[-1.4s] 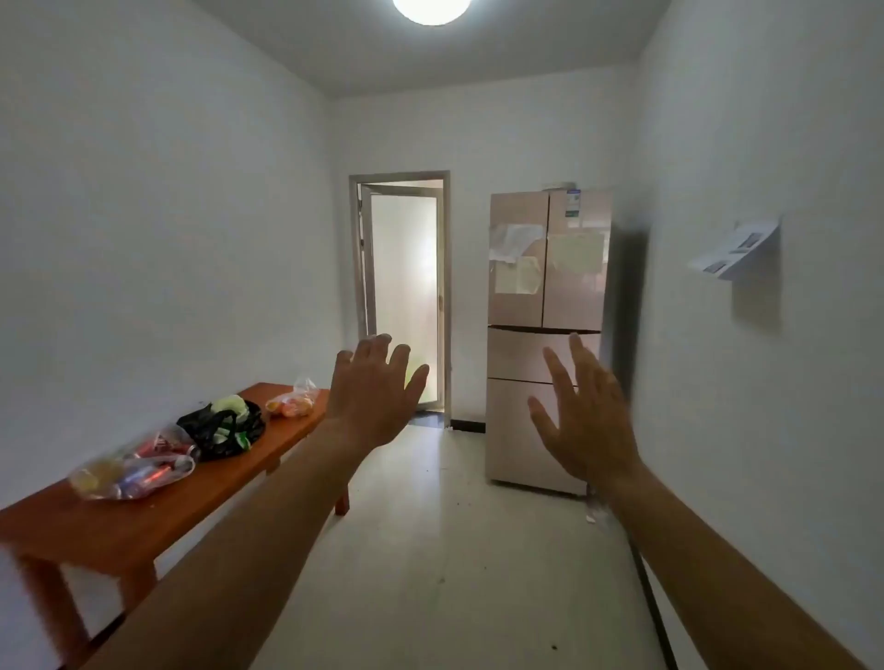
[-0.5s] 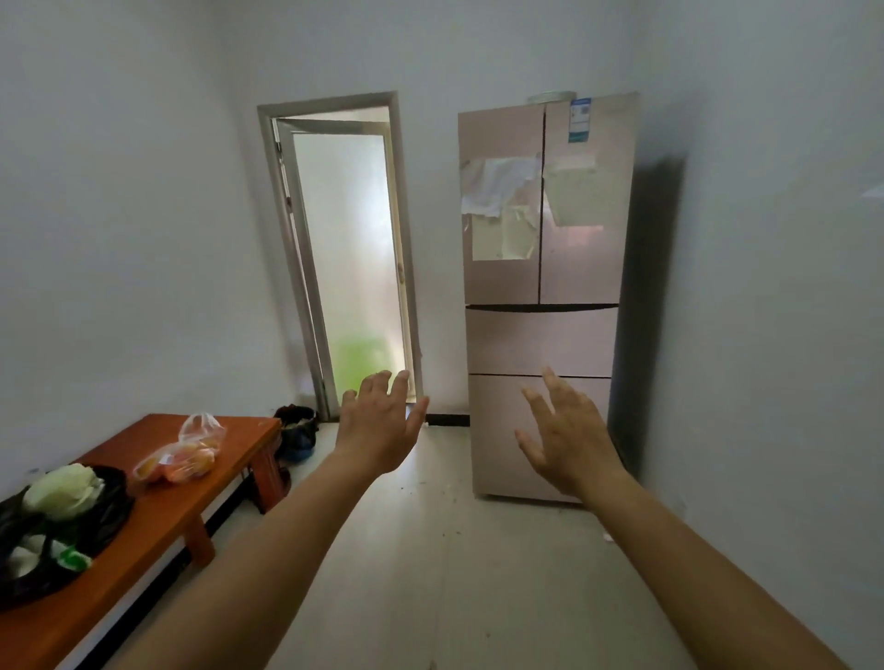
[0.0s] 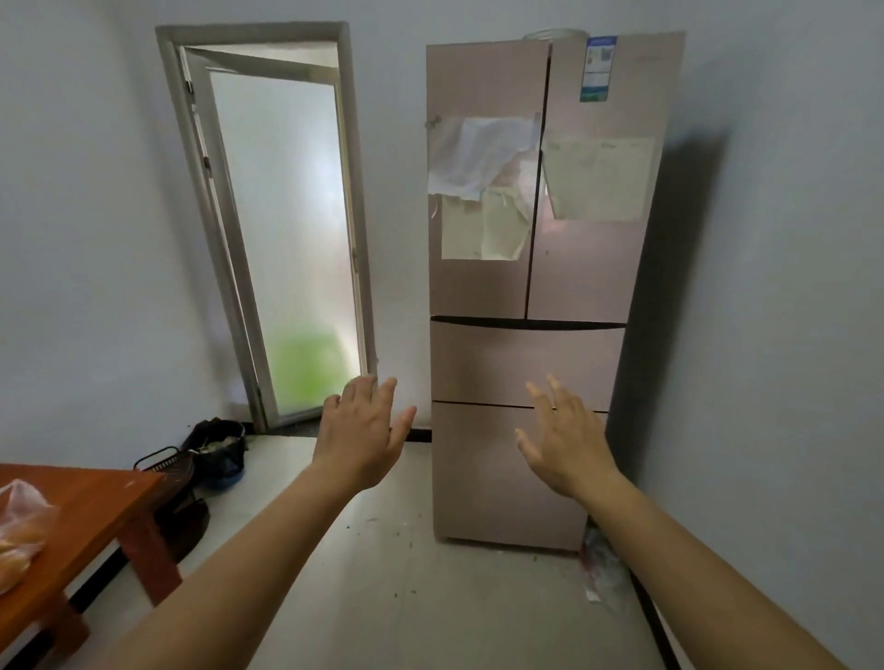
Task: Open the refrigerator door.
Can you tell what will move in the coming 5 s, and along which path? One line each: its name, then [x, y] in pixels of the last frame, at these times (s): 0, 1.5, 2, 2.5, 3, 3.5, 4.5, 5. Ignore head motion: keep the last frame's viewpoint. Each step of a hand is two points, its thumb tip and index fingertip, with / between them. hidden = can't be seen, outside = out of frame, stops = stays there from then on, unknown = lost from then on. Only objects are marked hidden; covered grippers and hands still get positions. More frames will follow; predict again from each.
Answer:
right upper refrigerator door: [599, 187] [594, 237] [602, 236] [670, 224] [687, 212] [675, 237] stops
left hand: [408, 408]/[390, 378] [507, 308]/[507, 282] [526, 274]/[523, 269] [618, 281]/[625, 285] [687, 290]/[686, 291] [602, 295]/[604, 290] [475, 280]/[483, 307] [476, 282]/[478, 305]
right hand: [517, 427]/[533, 378] [552, 304]/[542, 313] [579, 315]/[570, 326] [659, 322]/[656, 336] [684, 335]/[701, 317] [623, 349]/[619, 350] [510, 256]/[533, 252] [520, 245]/[531, 250]

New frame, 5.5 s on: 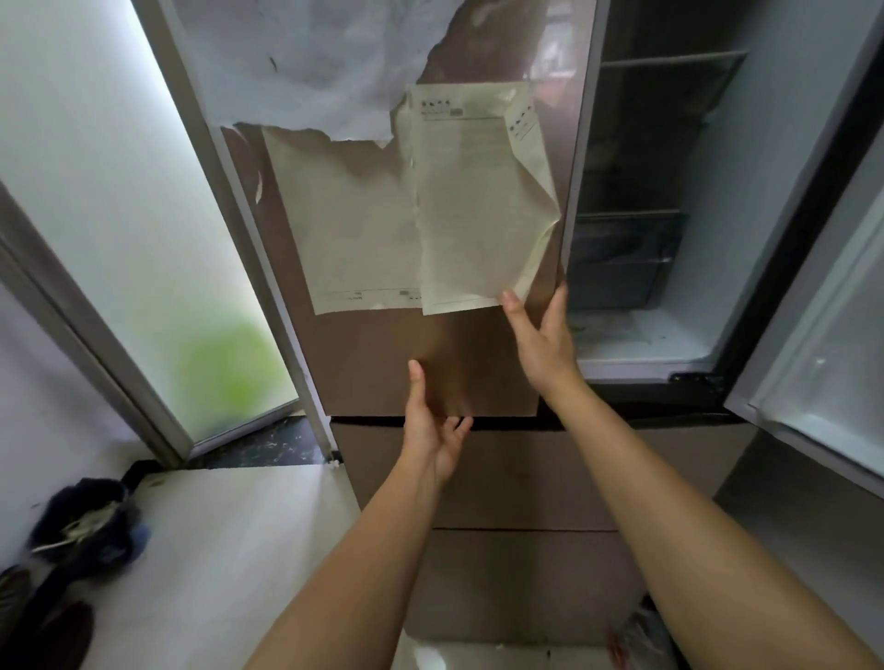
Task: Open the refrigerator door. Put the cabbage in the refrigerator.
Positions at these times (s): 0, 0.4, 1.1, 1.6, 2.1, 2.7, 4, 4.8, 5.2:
left upper refrigerator door: [401, 193] [389, 235] [173, 253] [182, 223] [199, 178] stops
left hand: [422, 361]/[435, 381] [379, 398]/[413, 422] [54, 549]/[115, 507] outside/[89, 467] outside unknown
right hand: [507, 292]/[552, 268] [513, 408]/[547, 324] [343, 535]/[343, 463] [259, 533]/[267, 459] [149, 614]/[215, 505] unknown

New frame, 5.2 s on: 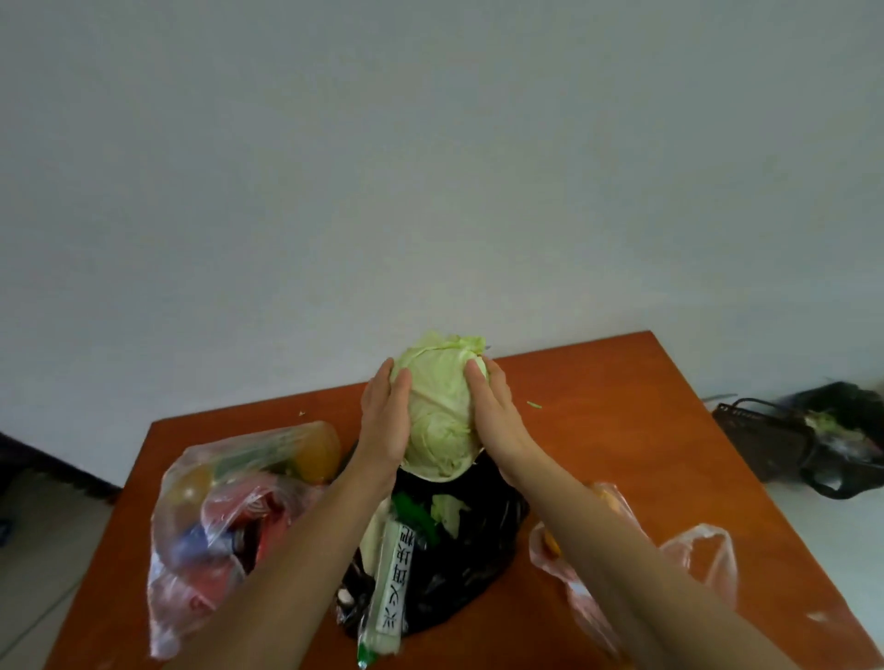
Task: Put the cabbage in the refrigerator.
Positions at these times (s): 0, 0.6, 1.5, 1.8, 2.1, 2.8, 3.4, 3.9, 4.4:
green cabbage: [439, 409] [685, 380] hidden hidden hidden hidden hidden hidden hidden
left hand: [406, 365]/[392, 355] [637, 315]/[627, 246] unknown
right hand: [473, 359]/[481, 351] [815, 345]/[833, 287] unknown

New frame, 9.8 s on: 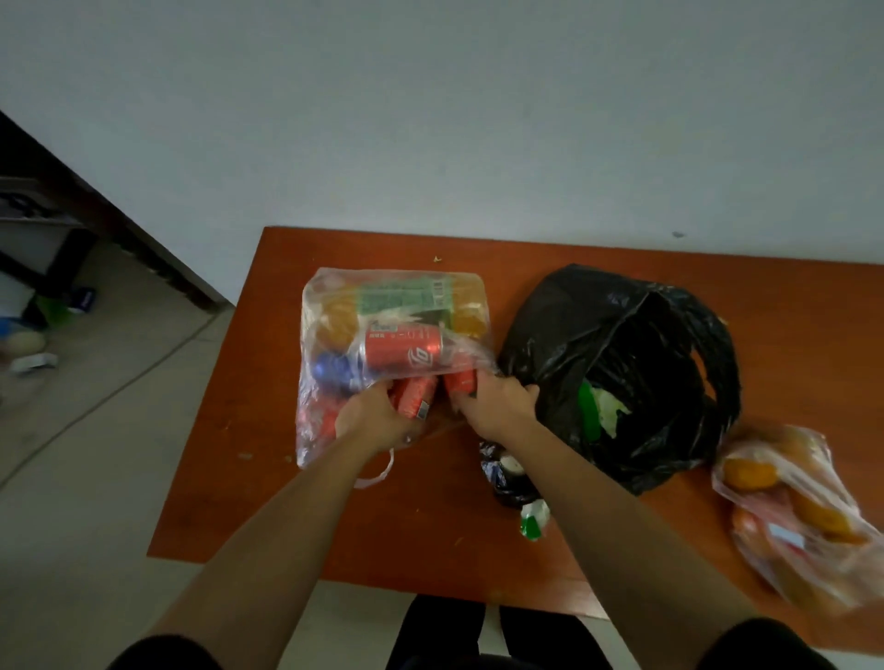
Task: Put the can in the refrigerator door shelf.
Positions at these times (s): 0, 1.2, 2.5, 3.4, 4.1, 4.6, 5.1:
red cola can: [414, 398] outside hidden hidden hidden hidden hidden
red cola can: [461, 383] outside hidden hidden hidden hidden hidden
left hand: [432, 430]/[403, 389] outside unknown
right hand: [454, 385]/[473, 386] outside unknown

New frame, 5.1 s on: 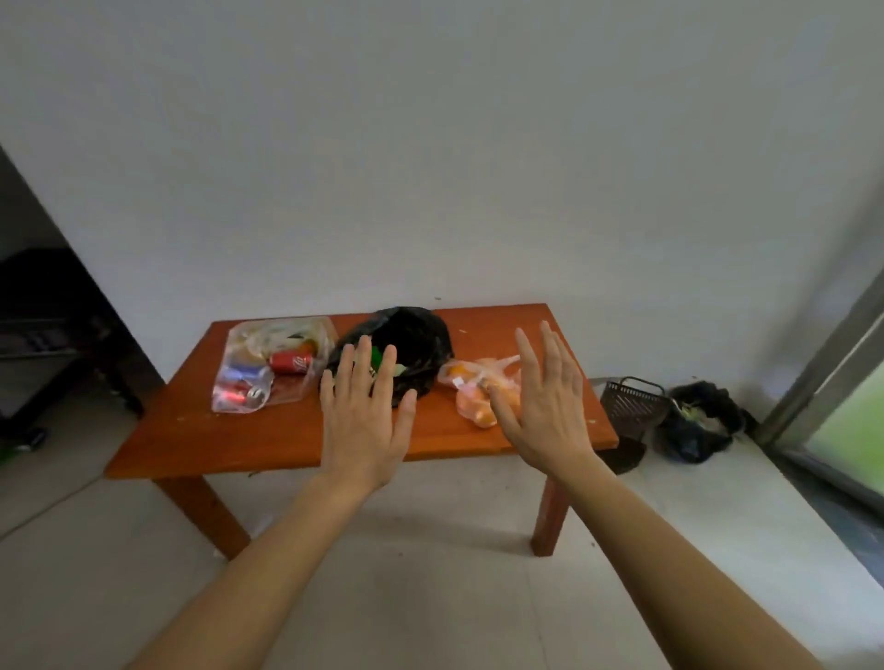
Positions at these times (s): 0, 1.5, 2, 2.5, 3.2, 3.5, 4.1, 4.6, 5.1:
red cola can: [290, 362] [279, 352] [289, 370] [289, 365] [354, 359] [492, 386] outside hidden hidden
blue cola can: [246, 376] [243, 350] [244, 354] [252, 361] [295, 334] [412, 322] outside hidden hidden
left hand: [408, 391]/[386, 347] [254, 361]/[254, 355] [255, 371]/[261, 360] [260, 382]/[265, 363] [319, 356]/[310, 342] [441, 351]/[430, 313] outside unknown
right hand: [493, 385]/[522, 332] [285, 352]/[282, 347] [289, 374]/[301, 361] [275, 362]/[302, 355] [340, 358]/[374, 349] [473, 383]/[527, 372] outside unknown

